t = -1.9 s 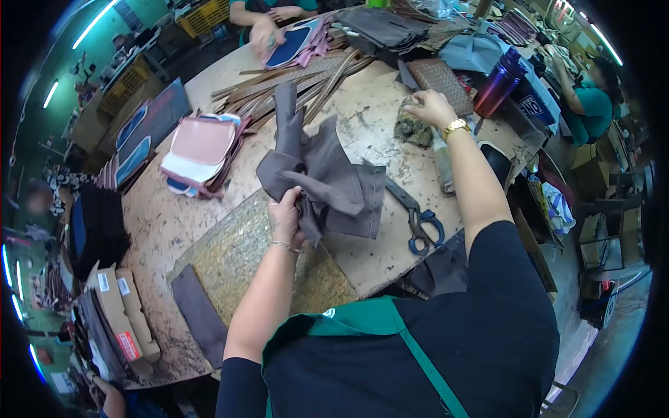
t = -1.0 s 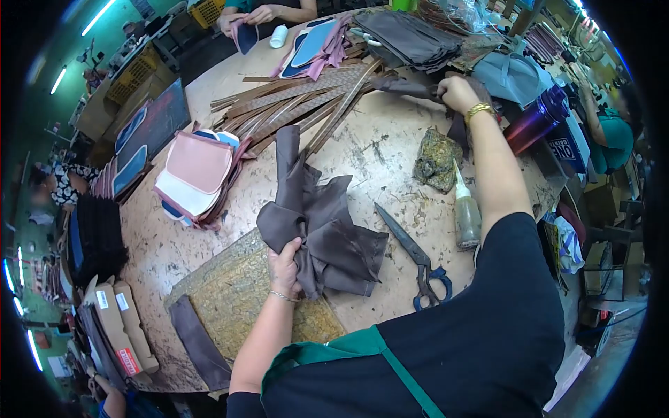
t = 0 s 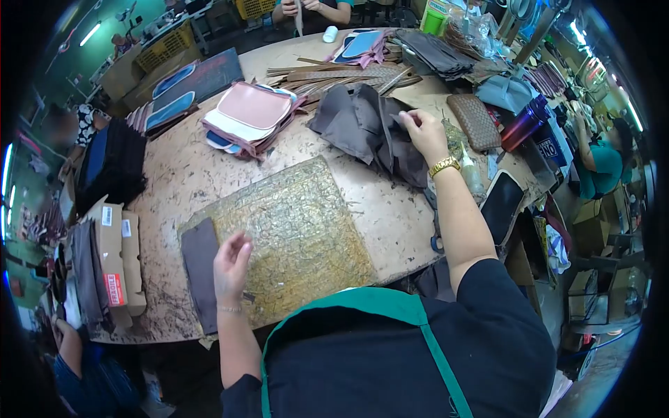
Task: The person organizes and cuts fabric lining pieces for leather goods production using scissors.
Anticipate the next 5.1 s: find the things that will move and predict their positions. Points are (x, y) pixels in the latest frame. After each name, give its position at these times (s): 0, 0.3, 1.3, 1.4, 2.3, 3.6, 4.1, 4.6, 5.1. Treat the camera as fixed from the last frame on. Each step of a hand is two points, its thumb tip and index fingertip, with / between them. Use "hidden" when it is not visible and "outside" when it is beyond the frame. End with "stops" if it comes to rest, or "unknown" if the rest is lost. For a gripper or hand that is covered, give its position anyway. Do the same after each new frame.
grey fabric lining piece: (399, 141) (390, 136) (232, 255) (228, 267) (215, 276) (208, 275) stops
grey fabric lining piece: hidden hidden hidden hidden hidden hidden hidden (341, 132) (252, 272)
left hand: (249, 245)/(243, 232) (257, 282)/(252, 268) (213, 298)/(202, 286) (209, 309)/(196, 301) (214, 319)/(196, 315) (250, 300)/(224, 282) (235, 302)/(211, 286) (230, 311)/(225, 289) (209, 231)/(251, 220)
right hand: (398, 120)/(408, 114) (392, 121)/(405, 116) (255, 214)/(249, 194) (240, 209)/(231, 193) (209, 219)/(209, 215) (206, 272)/(190, 249) (231, 215)/(228, 186) (341, 145)/(345, 137) (314, 304)/(304, 304)

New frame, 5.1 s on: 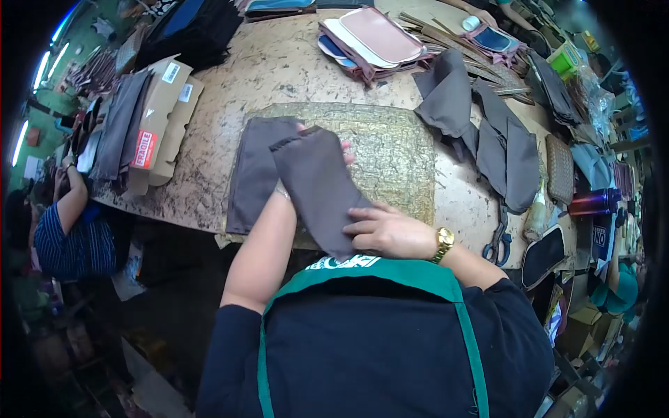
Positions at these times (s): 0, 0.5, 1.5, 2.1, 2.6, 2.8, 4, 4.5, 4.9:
grey fabric lining piece: (321, 188) (349, 202) (298, 191) (274, 180) (267, 178) (268, 170) stops
grey fabric lining piece: hidden hidden hidden hidden hidden hidden (467, 97) (378, 201) (304, 212)
left hand: (291, 126)/(340, 136) (323, 167)/(325, 148) (273, 234)/(268, 223) (252, 220)/(244, 217) (251, 226)/(238, 217) (273, 196)/(258, 171) (300, 188)/(275, 163) (357, 198)/(367, 175) (260, 222)/(259, 214)
right hand: (371, 251)/(361, 245) (407, 209)/(423, 188) (309, 118)/(313, 115) (261, 121)/(268, 117) (262, 125)/(270, 119) (262, 125)/(271, 119) (468, 124)/(472, 121) (371, 226)/(371, 186) (389, 142)/(388, 140)

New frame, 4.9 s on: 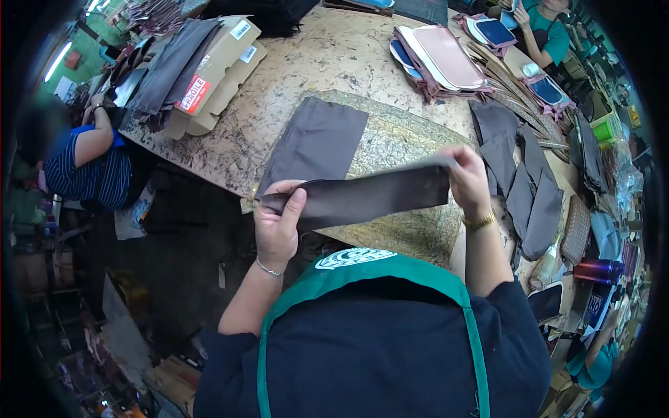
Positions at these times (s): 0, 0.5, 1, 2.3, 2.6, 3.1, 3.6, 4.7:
grey fabric lining piece: (364, 196) (328, 160) (327, 166) (350, 155) (350, 155) (350, 155) (350, 155) hidden
grey fabric lining piece: hidden hidden hidden (503, 141) (511, 156) (418, 189) (409, 193) (343, 171)
left hand: (307, 195)/(308, 188) (306, 202)/(287, 192) (300, 204)/(294, 216) (269, 196)/(257, 192) (337, 205)/(328, 190) (377, 172)/(370, 165) (372, 196)/(379, 182) (309, 205)/(299, 187)
right hand: (442, 157)/(442, 156) (344, 105)/(348, 103) (337, 108)/(340, 103) (482, 160)/(496, 149) (510, 155)/(512, 157) (371, 242)/(374, 232) (445, 183)/(459, 180) (357, 123)/(373, 109)

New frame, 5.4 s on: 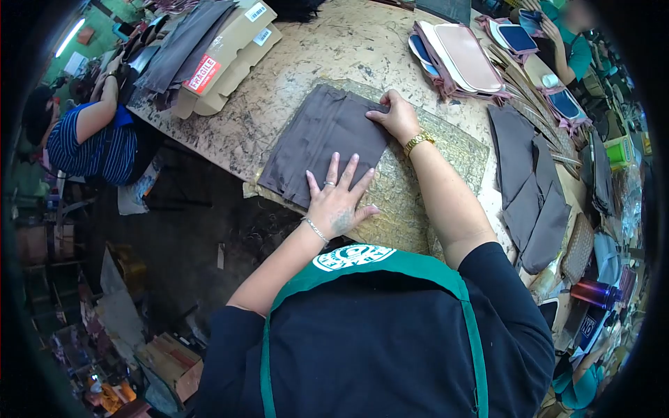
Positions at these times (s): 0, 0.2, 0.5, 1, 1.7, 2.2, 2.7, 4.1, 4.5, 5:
grey fabric lining piece: hidden hidden (514, 143) (522, 136) (396, 206) (360, 167) (358, 164) (394, 140) stops
grey fabric lining piece: hidden hidden hidden hidden (516, 150) (516, 150) (516, 150) (523, 138) (492, 132) (403, 203)
left hand: (374, 209)/(371, 171) (375, 212)/(370, 173) (374, 211)/(371, 173) (365, 193)/(353, 154) (351, 203)/(349, 197) (319, 192)/(310, 194) (317, 198)/(303, 206) (378, 194)/(379, 159) (396, 192)/(400, 146) (365, 186)/(363, 181)
right hand: (368, 116)/(385, 103) (368, 116)/(383, 103) (445, 107)/(460, 100) (515, 138)/(517, 140) (452, 196)/(453, 191) (365, 109)/(373, 99) (365, 111)/(377, 102) (501, 133)/(512, 132) (502, 157)/(499, 150) (448, 219)/(443, 199)

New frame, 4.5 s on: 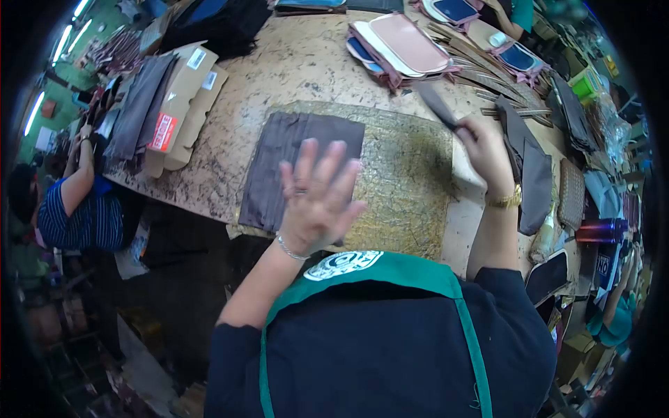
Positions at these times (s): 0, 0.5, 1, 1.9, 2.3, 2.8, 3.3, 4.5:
grey fabric lining piece: (441, 113) (367, 210) (333, 198) (334, 182) (334, 184) (333, 181) (337, 169) (337, 169)
grey fabric lining piece: hidden hidden hidden hidden hidden hidden (518, 140) (353, 209)
left hand: (361, 200)/(351, 156) (328, 204)/(326, 199) (295, 184)/(295, 186) (307, 220)/(294, 209) (311, 227)/(291, 215) (336, 227)/(324, 198) (348, 218)/(339, 183) (300, 223)/(298, 215)
right hand: (461, 133)/(457, 127) (422, 211)/(412, 192) (389, 208)/(360, 155) (341, 125)/(348, 121) (338, 126)/(349, 120) (338, 125)/(349, 120) (469, 112)/(482, 106) (412, 186)/(411, 182)

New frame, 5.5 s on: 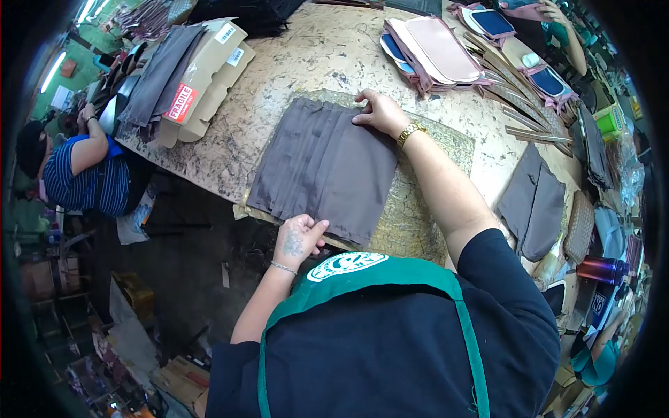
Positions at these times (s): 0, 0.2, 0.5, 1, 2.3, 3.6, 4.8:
grey fabric lining piece: (358, 180) (357, 180) (360, 176) (370, 163) (370, 163) hidden hidden
grey fabric lining piece: hidden hidden hidden (526, 193) (540, 193) (385, 179) (366, 183)
left hand: (328, 222)/(319, 234) (326, 226)/(315, 235) (344, 199)/(333, 177) (381, 212)/(384, 177) unknown
right hand: (355, 122)/(359, 102) (356, 123)/(359, 103) (353, 124)/(357, 104) (530, 168)/(531, 157) (537, 203)/(538, 202) (403, 135)/(402, 125) (393, 135)/(402, 120)

